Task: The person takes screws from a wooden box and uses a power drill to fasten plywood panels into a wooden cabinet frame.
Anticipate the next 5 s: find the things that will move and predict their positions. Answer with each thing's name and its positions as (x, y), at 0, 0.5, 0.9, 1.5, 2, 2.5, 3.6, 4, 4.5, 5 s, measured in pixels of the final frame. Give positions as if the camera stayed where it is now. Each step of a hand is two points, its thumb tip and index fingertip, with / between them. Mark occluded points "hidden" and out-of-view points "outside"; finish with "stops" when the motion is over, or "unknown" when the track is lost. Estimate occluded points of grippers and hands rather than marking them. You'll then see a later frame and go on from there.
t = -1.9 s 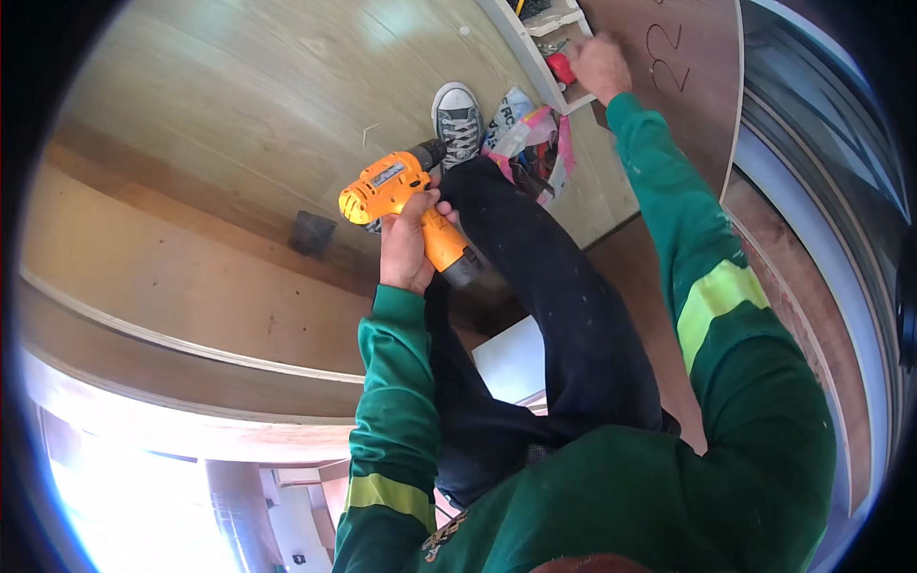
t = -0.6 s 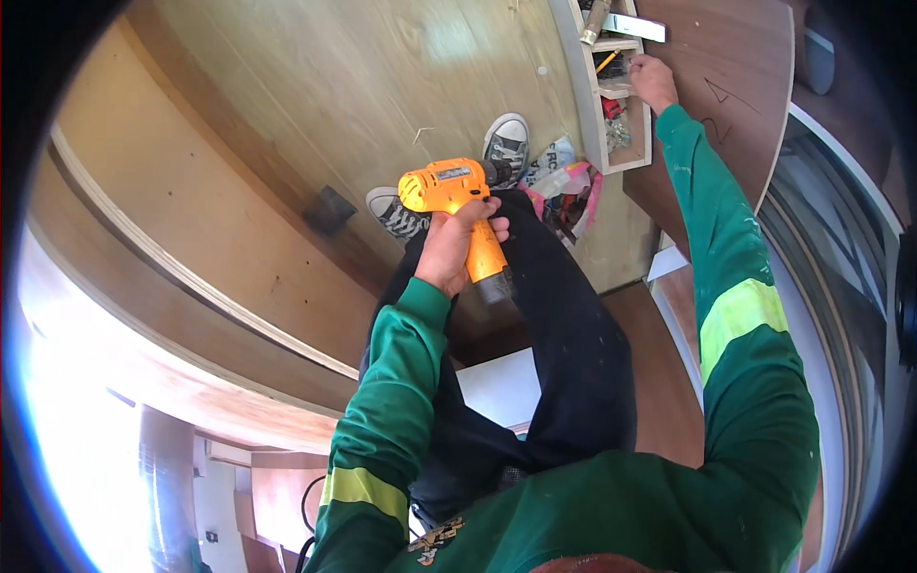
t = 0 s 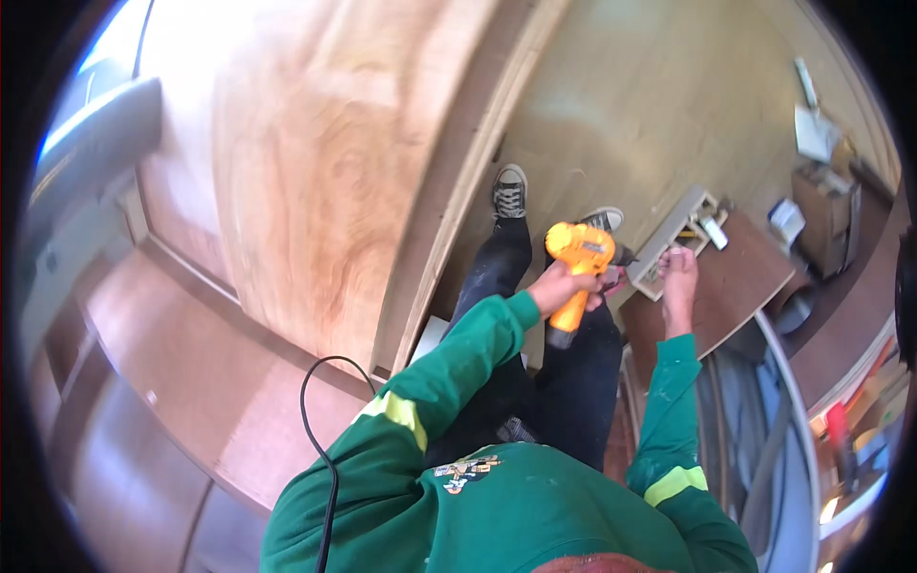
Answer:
orange cordless drill: (580, 262) (395, 313) (398, 286) (830, 92) (573, 103) (174, 154) hidden hidden hidden hidden
dark screw: hidden (397, 156) (378, 165) (417, 133) hidden hidden outside hidden outside hidden
dark screw: hidden (403, 170) (341, 157) (341, 157) (341, 157) (341, 157) hidden hidden hidden hidden
left hand: (597, 285)/(603, 269) (413, 315)/(415, 292) (415, 267)/(422, 248) (445, 139)/(437, 130) (402, 188)/(394, 181) unknown
right hand: (676, 245)/(669, 248) (409, 152)/(417, 144) (452, 326)/(405, 275) (716, 189)/(690, 94) (555, 191)/(544, 157) (280, 259)/(279, 213) unknown

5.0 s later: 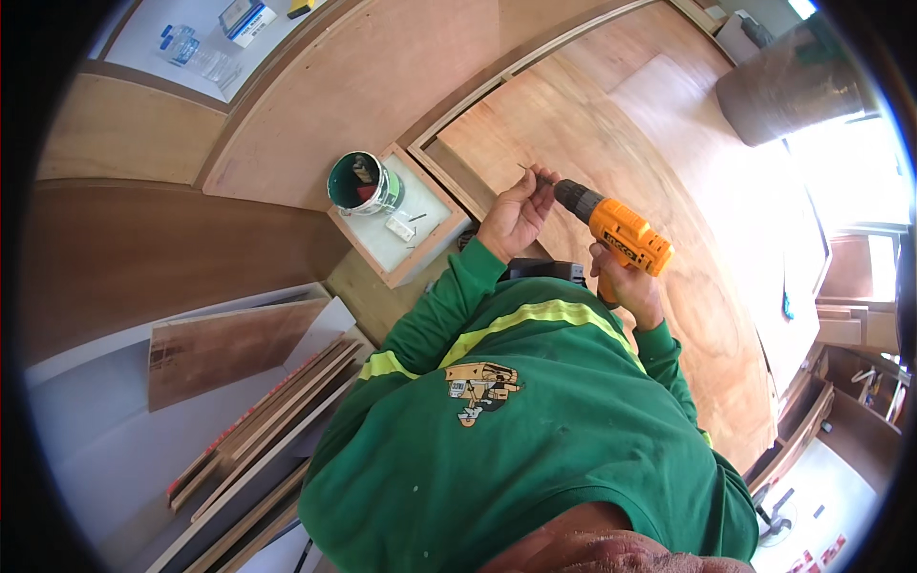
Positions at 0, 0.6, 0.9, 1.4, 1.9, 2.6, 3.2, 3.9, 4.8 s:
orange cordless drill: (620, 233) (584, 232) (563, 176) (545, 146) (515, 152) (482, 126) (481, 127) (471, 126) (482, 120)
dark screw: (526, 169) (517, 174) (501, 159) (487, 147) (481, 153) (463, 145) (465, 148) hidden (472, 147)
left hand: (526, 171)/(538, 169) (519, 178)/(528, 174) (504, 161)/(512, 156) (491, 148)/(497, 142) (483, 152)/(487, 148) (466, 139)/(465, 137) (466, 143)/(467, 140) (469, 151)/(469, 150) (467, 151)/(467, 144)
right hand: (596, 252)/(598, 239) (563, 251)/(568, 236) (541, 197)/(549, 191) (526, 159)/(531, 163) (507, 168)/(507, 160) (480, 138)/(480, 136) stops

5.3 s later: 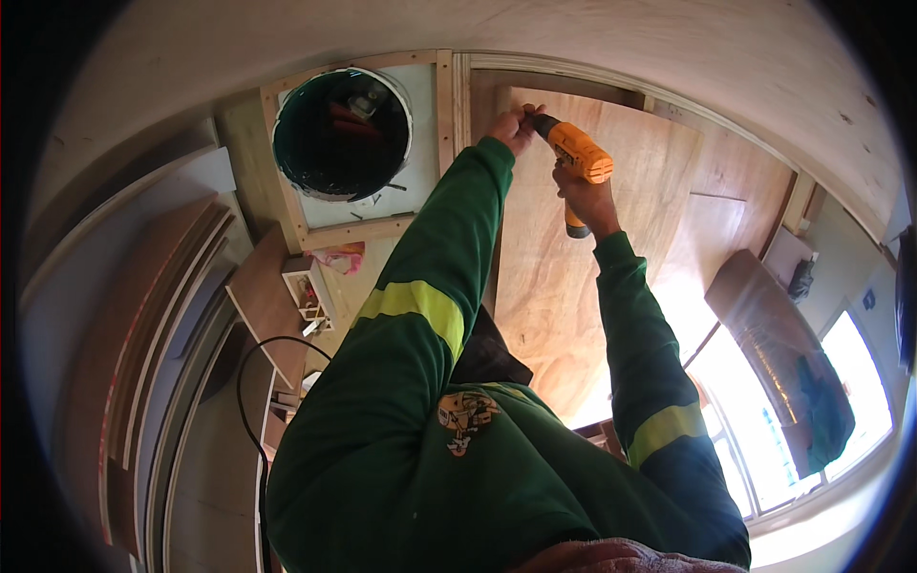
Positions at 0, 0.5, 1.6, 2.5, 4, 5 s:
orange cordless drill: (576, 152) (578, 148) (573, 141) (568, 132) stops
left hand: (521, 110)/(526, 106) (520, 109)/(529, 106) (520, 106)/(518, 104) (526, 123)/(485, 118) (542, 131)/(501, 114) (545, 140)/(497, 108)
right hand: (557, 170)/(559, 160) (560, 165)/(561, 155) (557, 164)/(559, 152) (556, 155)/(559, 147) (564, 159)/(569, 149) (566, 153)/(570, 140)

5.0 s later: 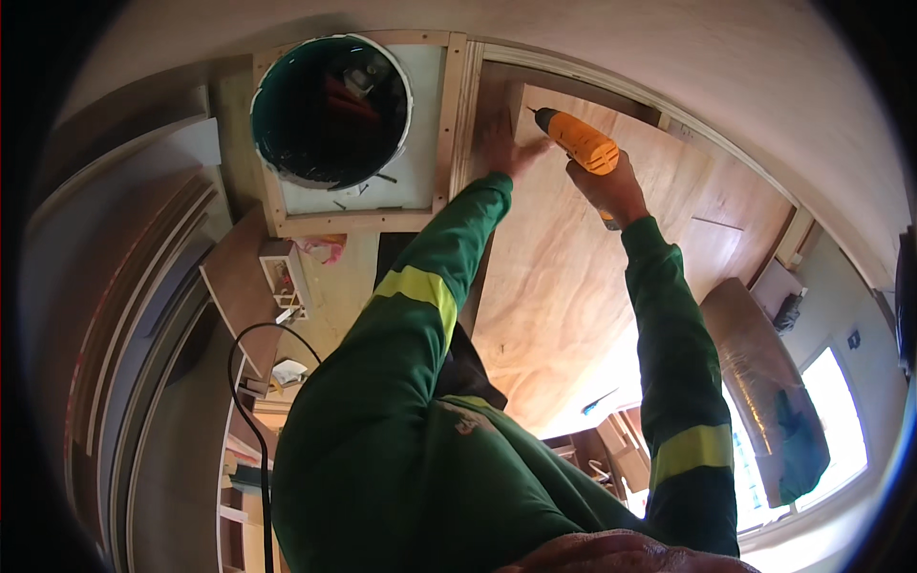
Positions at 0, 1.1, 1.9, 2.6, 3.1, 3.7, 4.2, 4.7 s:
orange cordless drill: (580, 142) (574, 138) (576, 146) (454, 396) (365, 438) (353, 445) (436, 466) (475, 448)
left hand: (549, 146)/(502, 107) (545, 148)/(501, 113) (548, 149)/(504, 113) (490, 169)/(474, 166) (471, 302)/(457, 280) (481, 358)/(473, 333) (445, 470)/(435, 461) (484, 454)/(481, 445)
right hand: (573, 164)/(578, 150) (576, 156)/(576, 144) (590, 152)/(596, 144) (441, 400)/(445, 391) (361, 430)/(361, 427) (356, 440)/(355, 436) (424, 469)/(428, 472) (404, 477)/(400, 471)

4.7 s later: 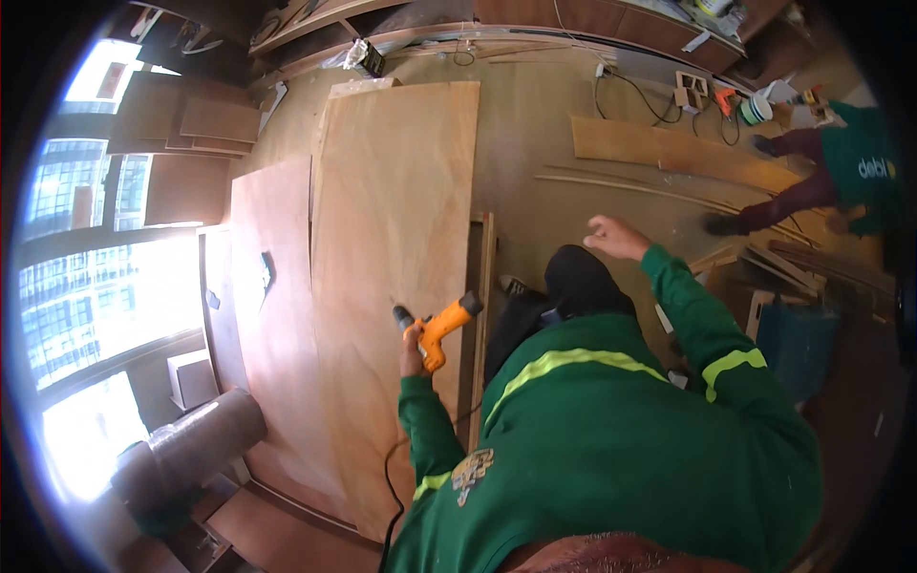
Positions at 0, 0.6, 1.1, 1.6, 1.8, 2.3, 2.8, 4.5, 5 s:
orange cordless drill: (433, 331) (420, 396) (427, 392) (432, 392) (433, 382) (478, 434) (545, 494) (507, 478) (527, 512)
large plywood panel: (390, 258) (390, 258) (390, 258) (390, 258) (406, 237) (413, 297) (410, 336) stops
left hand: (414, 328)/(422, 323) (399, 402)/(411, 398) (404, 391)/(418, 392) (410, 393)/(421, 391) (404, 383)/(415, 380) (456, 443)/(464, 434) (536, 511)/(532, 501) (434, 472)/(427, 471) (453, 496)/(449, 491)
right hand: (586, 242)/(591, 226) (515, 121)/(503, 97) (493, 118)/(474, 108) (488, 120)/(479, 112) (491, 110)/(479, 103) (494, 99)/(483, 85) (471, 215)/(445, 203) (516, 486)/(502, 475) (538, 523)/(524, 511)

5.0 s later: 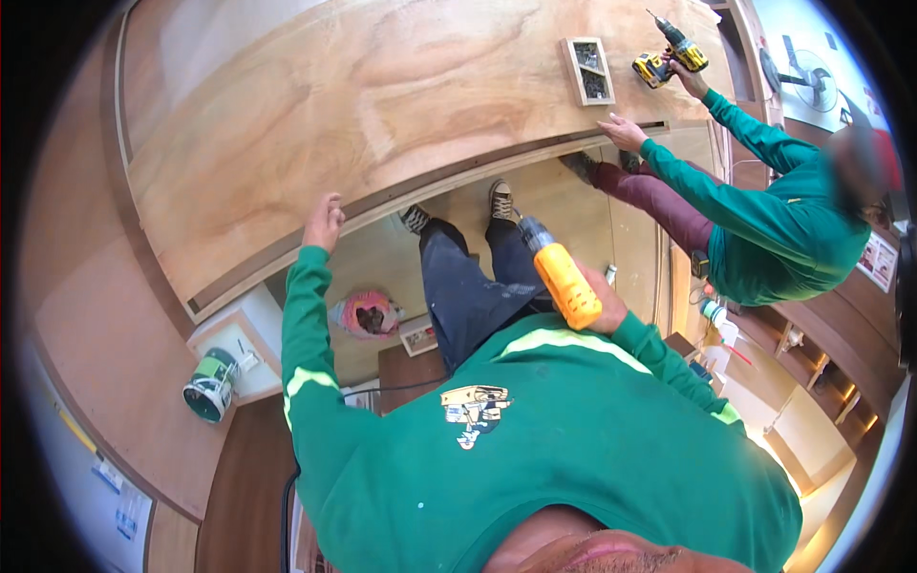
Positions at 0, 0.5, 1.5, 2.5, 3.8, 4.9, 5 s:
orange cordless drill: (562, 278) (575, 270) (576, 287) hidden (721, 262) (741, 86) (740, 81)
left hand: (333, 211)/(338, 199) (379, 332)/(379, 323) (375, 280)/(378, 265) (425, 291)/(420, 278) (608, 170)/(605, 156) (657, 116)/(654, 112) (661, 109)/(661, 103)
right hand: (555, 304)/(549, 274) (572, 292)/(558, 264) (575, 310)/(571, 281) (638, 325)/(635, 317) (714, 268)/(713, 269) (734, 83)/(733, 86) (732, 79)/(731, 82)

